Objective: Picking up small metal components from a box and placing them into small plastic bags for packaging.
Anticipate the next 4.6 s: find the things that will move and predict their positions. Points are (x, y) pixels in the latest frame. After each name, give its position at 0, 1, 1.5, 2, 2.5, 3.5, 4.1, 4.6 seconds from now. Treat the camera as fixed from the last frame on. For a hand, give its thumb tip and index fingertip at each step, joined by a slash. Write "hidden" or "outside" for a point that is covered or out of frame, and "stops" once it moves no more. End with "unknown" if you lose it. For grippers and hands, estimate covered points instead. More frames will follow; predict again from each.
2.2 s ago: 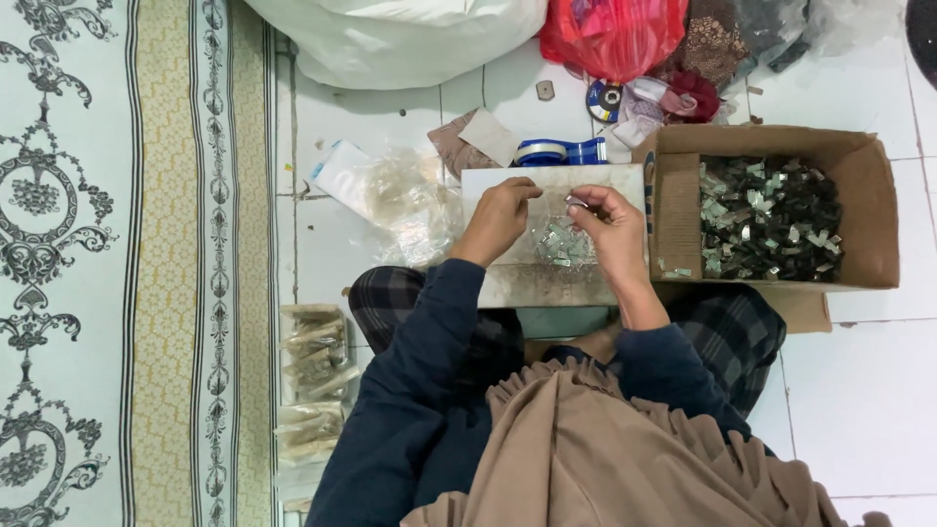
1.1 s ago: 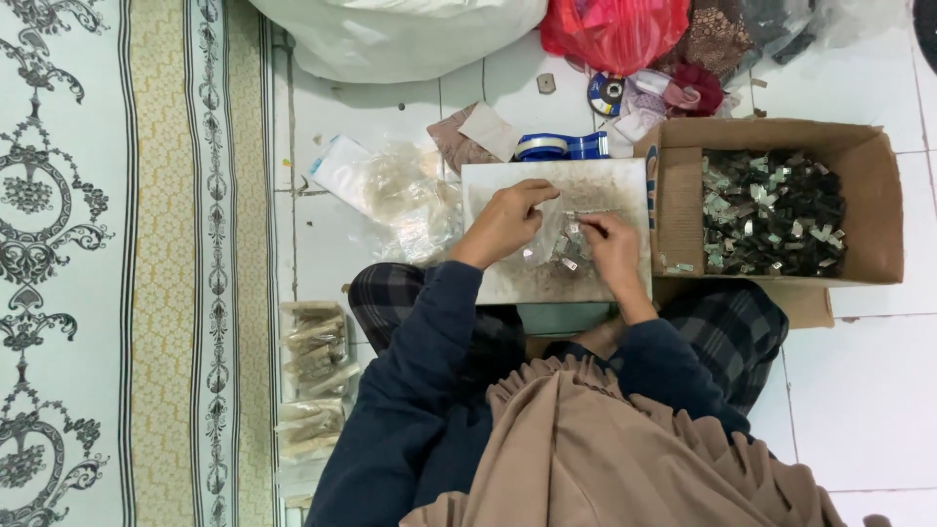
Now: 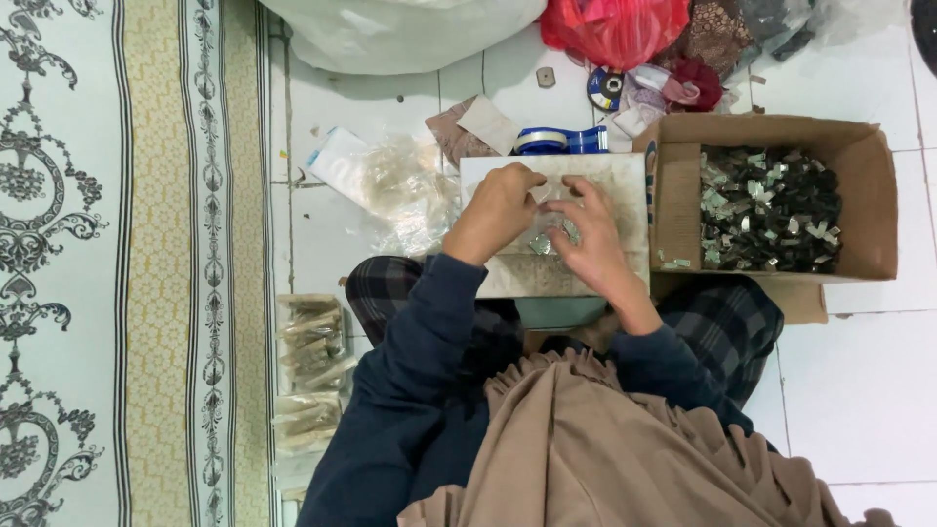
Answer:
small silver metal clip: hidden hidden (562, 234) (593, 206) (567, 195) hidden hidden hidden
left hand: (529, 196)/(542, 179) (519, 182)/(536, 176) (520, 188)/(544, 174) (521, 193)/(536, 168) (545, 201)/(554, 174) (536, 211)/(540, 181) (520, 198)/(525, 167) (520, 204)/(525, 169)
right hand: (549, 230)/(543, 208) (552, 226)/(567, 193) (559, 242)/(558, 226) (589, 212)/(597, 189) (562, 200)/(567, 179) (570, 225)/(576, 221) (564, 223)/(571, 200) (561, 246)/(565, 236)

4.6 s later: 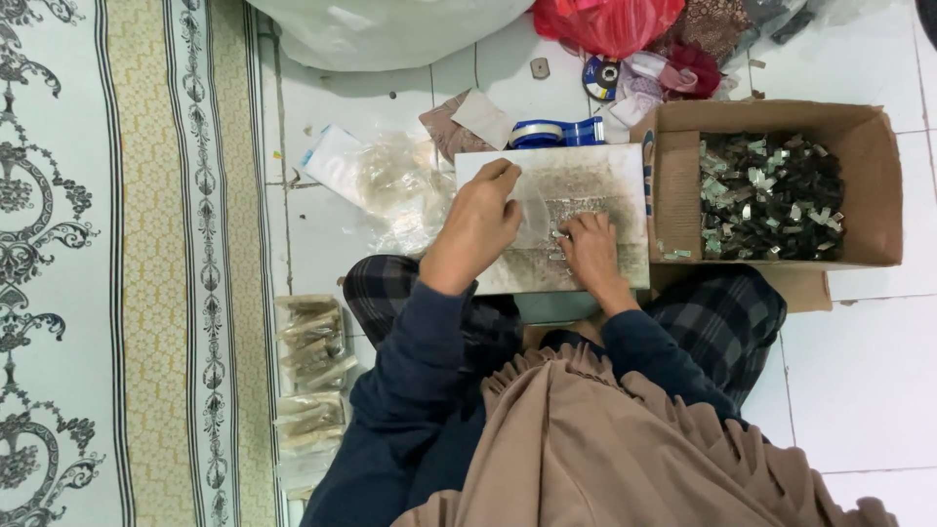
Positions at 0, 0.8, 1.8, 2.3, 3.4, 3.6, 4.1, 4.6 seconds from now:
small clear plastic bag: (527, 211) (554, 220) (555, 210) (513, 178) (534, 216) (537, 215) (541, 217) (534, 208)
small silver metal clip: hidden hidden hidden hidden (562, 239) (561, 237) (574, 218) hidden
left hand: (513, 200)/(518, 164) (552, 208)/(555, 181) (547, 201)/(551, 174) (489, 180)/(493, 135) (519, 205)/(526, 172) (523, 205)/(530, 174) (532, 203)/(538, 173) (518, 197)/(526, 161)
right hand: (559, 241)/(563, 230) (568, 265)/(568, 240) (565, 201)/(573, 174) (582, 272)/(600, 236) (554, 246)/(559, 239) (552, 247)/(560, 239) (569, 231)/(576, 224) (543, 222)/(556, 224)

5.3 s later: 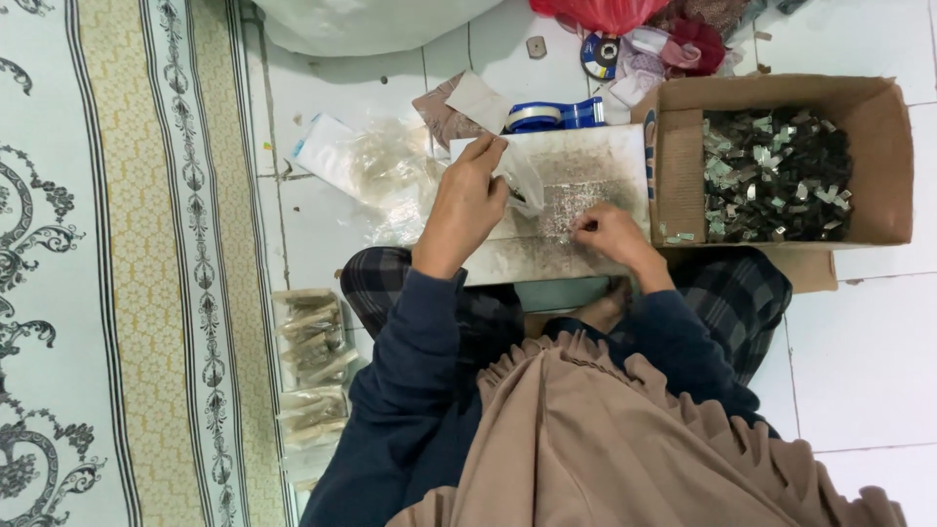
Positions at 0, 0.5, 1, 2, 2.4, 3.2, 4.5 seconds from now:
small clear plastic bag: (520, 181) (531, 190) (549, 192) (542, 180) (548, 177) (529, 160) (560, 120)
small silver metal clip: hidden hidden hidden (588, 238) (593, 202) hidden hidden
left hand: (497, 178)/(502, 140) (511, 183)/(517, 146) (532, 183)/(540, 146) (524, 174)/(525, 135) (532, 172)/(534, 131) (493, 139)/(496, 113) (550, 206)/(554, 201)
right hand: (572, 237)/(577, 231) (574, 248)/(569, 235) (606, 208)/(605, 199) (584, 246)/(586, 233) (594, 209)/(597, 201) (557, 160)/(552, 162) (564, 100)/(567, 112)

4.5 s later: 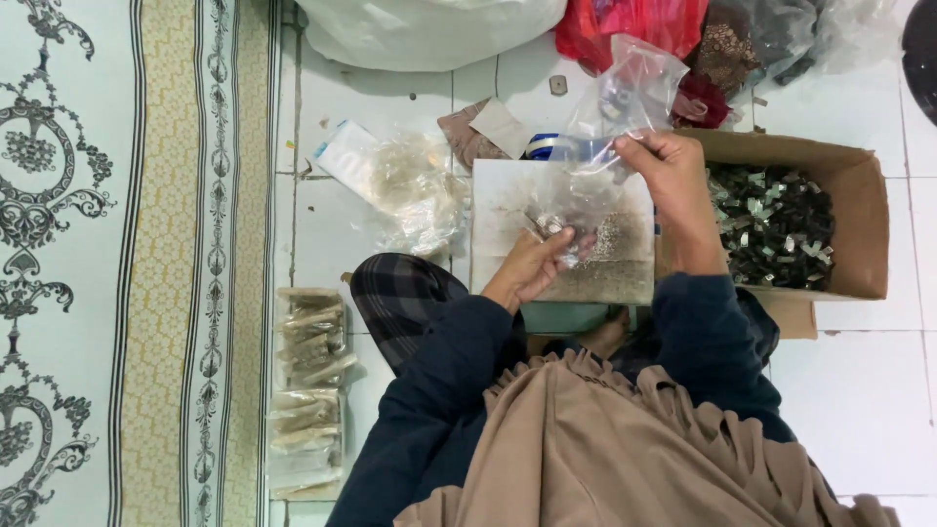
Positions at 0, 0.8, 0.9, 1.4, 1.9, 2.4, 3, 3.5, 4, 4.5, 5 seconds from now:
small clear plastic bag: (597, 154) (603, 182) (598, 185) (608, 181) (569, 147) (555, 231) (558, 237) (553, 223) stops
left hand: (575, 233)/(577, 228) (546, 226)/(558, 241) (538, 227)/(559, 248) (560, 235)/(569, 245) (532, 235)/(536, 236) (506, 219)/(513, 205) (554, 253)/(558, 243) (528, 247)/(532, 222) (553, 272)/(549, 231) (541, 260)/(545, 245) (532, 230)/(538, 222)
right hand: (610, 135)/(609, 147) (610, 174)/(616, 181) (601, 171)/(610, 190) (616, 171)/(624, 186) (583, 149)/(587, 138) (570, 269)/(561, 261) (573, 289)/(563, 277) (566, 234)/(581, 221) (564, 233)/(563, 222) (555, 268)/(559, 245) (568, 234)/(572, 228)

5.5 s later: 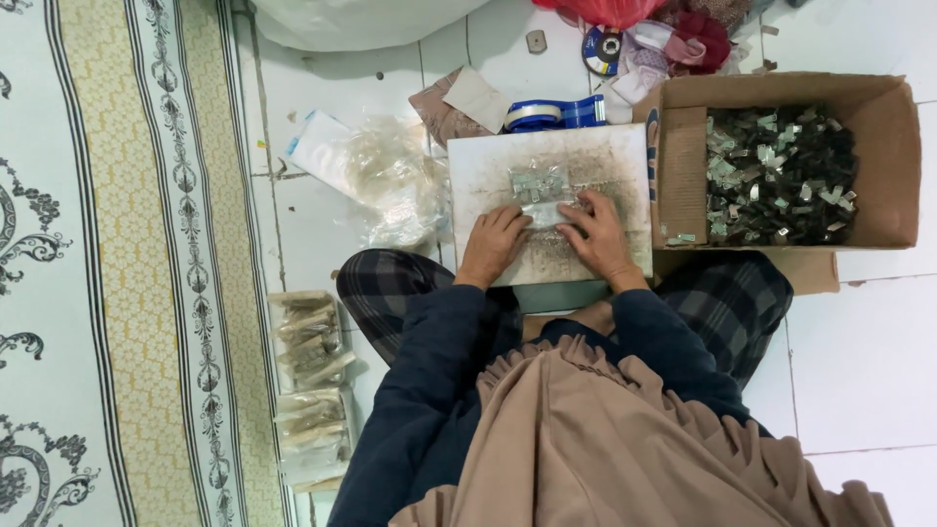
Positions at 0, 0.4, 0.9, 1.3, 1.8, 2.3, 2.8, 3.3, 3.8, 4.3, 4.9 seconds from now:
strip of clear tape: hidden hidden hidden hidden hidden hidden hidden (606, 94) (610, 96) (620, 80) (554, 180)
left hand: (529, 232)/(529, 219) (522, 215)/(522, 206) (526, 223)/(526, 210) (521, 208)/(531, 199) (523, 204)/(532, 203) (523, 206)/(529, 204) (521, 198)/(525, 201) (524, 200)/(527, 200) (522, 202)/(528, 202) (523, 200)/(527, 200) (529, 202)/(525, 210)
right hand: (556, 226)/(560, 208) (559, 205)/(570, 196) (559, 213)/(560, 200) (557, 192)/(570, 195) (590, 157)/(597, 157) (584, 104)/(589, 105) (581, 106)/(583, 105) (612, 98)/(606, 92) (612, 108)/(614, 94) (615, 91)/(622, 74) (552, 192)/(560, 171)

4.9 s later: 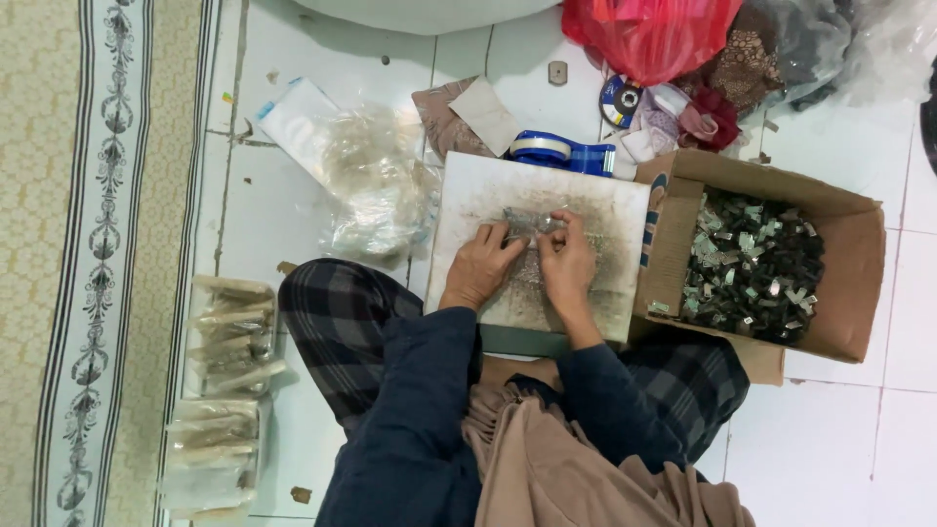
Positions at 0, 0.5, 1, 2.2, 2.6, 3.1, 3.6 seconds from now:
small clear plastic bag: (531, 225) (533, 230) (485, 243) hidden hidden hidden hidden
dusty pink cloth with white patch: (463, 119) (463, 119) (463, 119) (463, 119) (453, 118) (451, 151) (446, 199)
left hand: (519, 244)/(512, 251) (517, 252)/(513, 251) (465, 246)/(469, 241) (353, 215)/(364, 199) (452, 227)/(465, 216) (393, 188)/(410, 173) (443, 202)/(459, 184)
right hand: (541, 236)/(554, 218) (533, 241)/(587, 199) (485, 251)/(494, 233) (397, 149)/(400, 144) (445, 117)/(484, 147) (457, 160)/(451, 168) (481, 200)/(483, 157)

